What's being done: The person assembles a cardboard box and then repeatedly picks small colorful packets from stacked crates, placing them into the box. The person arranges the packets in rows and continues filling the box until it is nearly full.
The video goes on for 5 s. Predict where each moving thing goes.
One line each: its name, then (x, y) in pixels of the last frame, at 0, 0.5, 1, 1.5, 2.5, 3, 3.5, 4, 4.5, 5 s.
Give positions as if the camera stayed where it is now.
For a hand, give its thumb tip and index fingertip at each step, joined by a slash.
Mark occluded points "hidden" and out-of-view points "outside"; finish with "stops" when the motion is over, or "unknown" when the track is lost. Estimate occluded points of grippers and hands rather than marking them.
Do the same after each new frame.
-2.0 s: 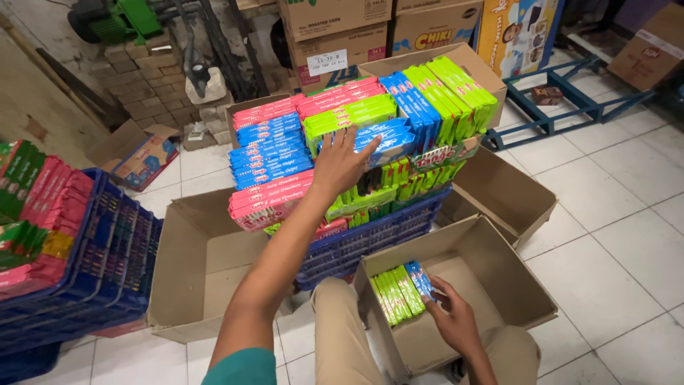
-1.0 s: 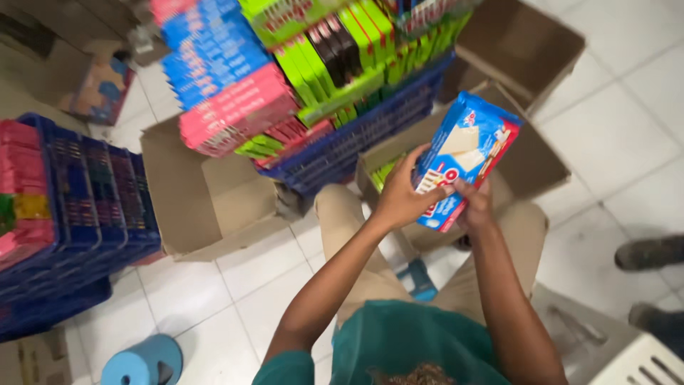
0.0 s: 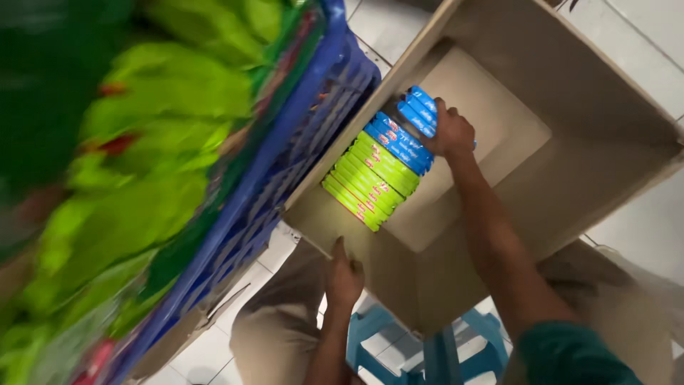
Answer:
bunch of blue wafer packets: (425, 113) (423, 97) (409, 109) (399, 135) stops
bunch of lime green wafer packets: hidden hidden hidden hidden hidden hidden hidden outside (505, 224) (441, 111)
left hand: (355, 264)/(342, 244) (356, 249)/(347, 227) (350, 258)/(341, 239) (358, 275)/(338, 247) unknown
right hand: (418, 142)/(434, 107) (415, 120)/(441, 96) (402, 127)/(438, 109) (399, 210)/(423, 172) outside outside outside outside (488, 289)/(545, 238) (441, 147)/(459, 98)

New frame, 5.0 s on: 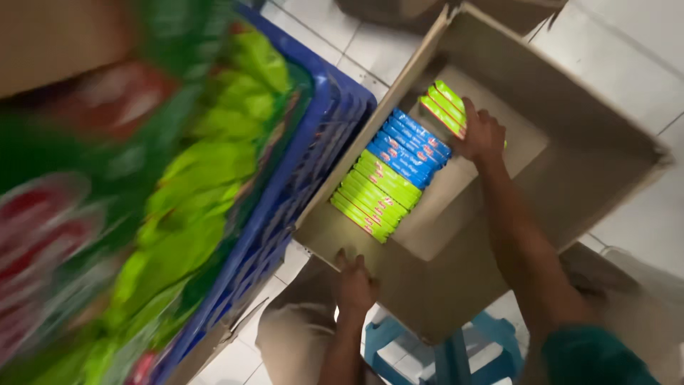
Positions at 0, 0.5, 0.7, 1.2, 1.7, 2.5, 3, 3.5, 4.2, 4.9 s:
bunch of lime green wafer packets: (450, 110) (422, 106) (430, 112) stops
bunch of pink wafer packets: outside outside outside outside outside outside outside hidden (530, 266) (451, 81)
left hand: (376, 284)/(363, 261) (372, 286)/(362, 262) (373, 284)/(362, 258) (382, 273)/(371, 252) (379, 341)/(370, 333) outside unknown
right hand: (449, 142)/(463, 98) (419, 125)/(432, 92) (419, 123)/(432, 94) (396, 209)/(397, 180) (411, 383)/(406, 360) outside/(418, 384) outside/(416, 361) outside (510, 301)/(569, 251) (443, 112)/(469, 73)

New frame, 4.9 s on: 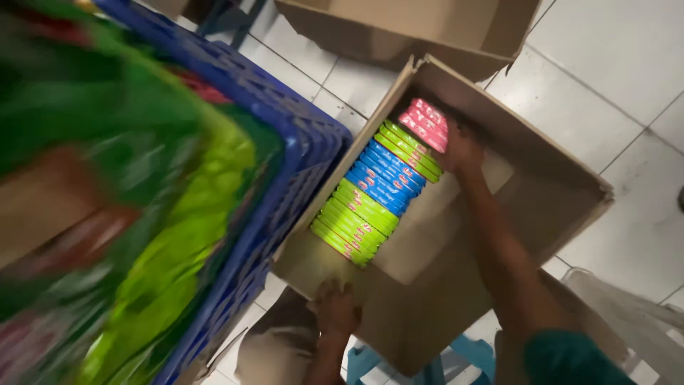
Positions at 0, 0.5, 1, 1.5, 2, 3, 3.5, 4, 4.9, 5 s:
bunch of pink wafer packets: (429, 124) (416, 123) (423, 125) (422, 139) stops
bunch of blue wafer packets: hidden hidden hidden hidden hidden hidden hidden hidden (446, 351) (445, 333)
right hand: (423, 153)/(445, 118) (410, 147)/(426, 108) (410, 147)/(449, 122) (405, 169)/(438, 140) (388, 326)/(402, 287) unknown

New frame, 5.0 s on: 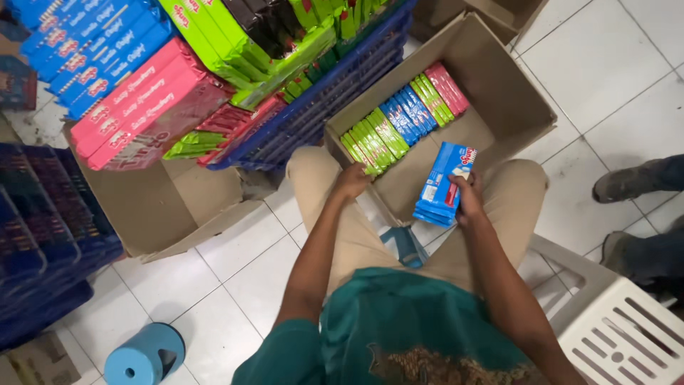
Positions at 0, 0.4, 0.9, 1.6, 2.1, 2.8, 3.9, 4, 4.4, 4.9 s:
bunch of blue wafer packets: (446, 183) (426, 175) (411, 175) (396, 173) stops
bunch of lime green wafer packets: hidden hidden hidden hidden hidden hidden outside outside outside (424, 124)
left hand: (379, 175)/(373, 164) (375, 185)/(372, 169) (373, 187)/(372, 174) (370, 189)/(370, 177) (381, 180)/(381, 165) (386, 189)/(387, 180) outside outside outside (405, 155)/(378, 80)
right hand: (448, 171)/(470, 164) (424, 157)/(447, 154) (405, 160)/(434, 158) (379, 163)/(418, 151) (378, 185)/(382, 175) (444, 177)/(445, 161) (459, 186)/(467, 182) (455, 187)/(465, 183) (459, 185)/(470, 177) (474, 161)/(491, 101)

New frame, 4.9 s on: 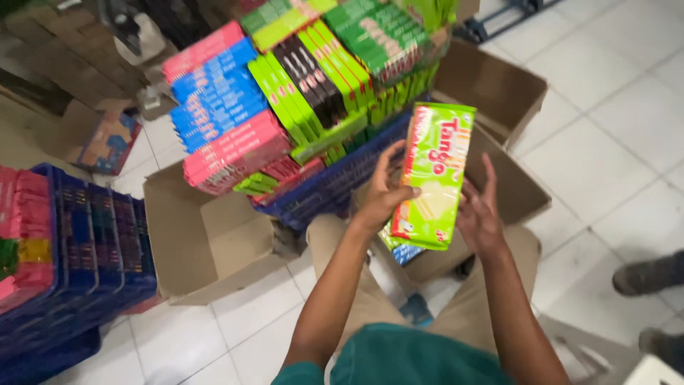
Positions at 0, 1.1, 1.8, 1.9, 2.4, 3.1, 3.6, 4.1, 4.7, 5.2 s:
bunch of lime green wafer packets: (434, 175) (453, 236) (438, 255) (434, 253) (433, 252) (432, 249) (429, 251) (434, 258) stops
bunch of lime green wafer packets: (432, 11) (432, 11) (432, 11) (432, 11) (432, 11) (432, 11) (432, 11) (432, 11) (432, 11) outside
left hand: (420, 192)/(401, 143) (390, 254)/(391, 245) (393, 257)/(395, 246) (393, 256)/(394, 246) (392, 256)/(392, 247) (392, 254)/(394, 244) (392, 253)/(393, 242) (400, 245)/(404, 234) (436, 179)/(435, 177) outside
right hand: (474, 203)/(486, 166) (445, 225)/(476, 224) (432, 245)/(457, 243) (437, 237)/(454, 231) (428, 235)/(439, 230) (429, 222)/(440, 231) (423, 232)/(440, 225) (420, 217)/(426, 212) (506, 252)/(511, 242) unknown

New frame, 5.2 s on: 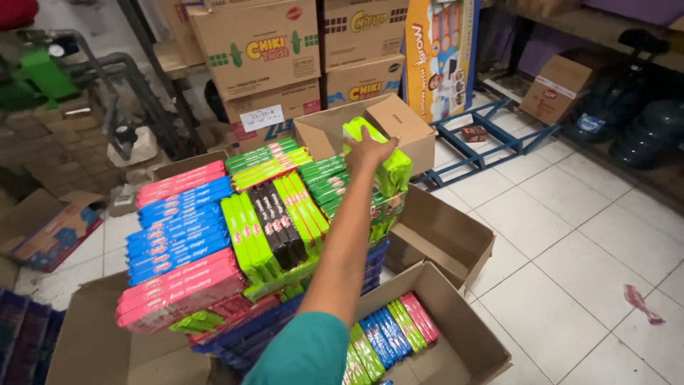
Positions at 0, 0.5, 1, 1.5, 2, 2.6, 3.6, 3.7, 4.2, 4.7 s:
bunch of lime green wafer packets: (378, 153) (380, 155) (424, 323) outside (438, 379) (431, 378) (426, 371) (419, 369) stops
left hand: (396, 141)/(363, 131) (382, 143)/(354, 130) (407, 335)/(400, 287) (383, 384)/(385, 372) outside outside outside outside outside (217, 329)/(205, 309)

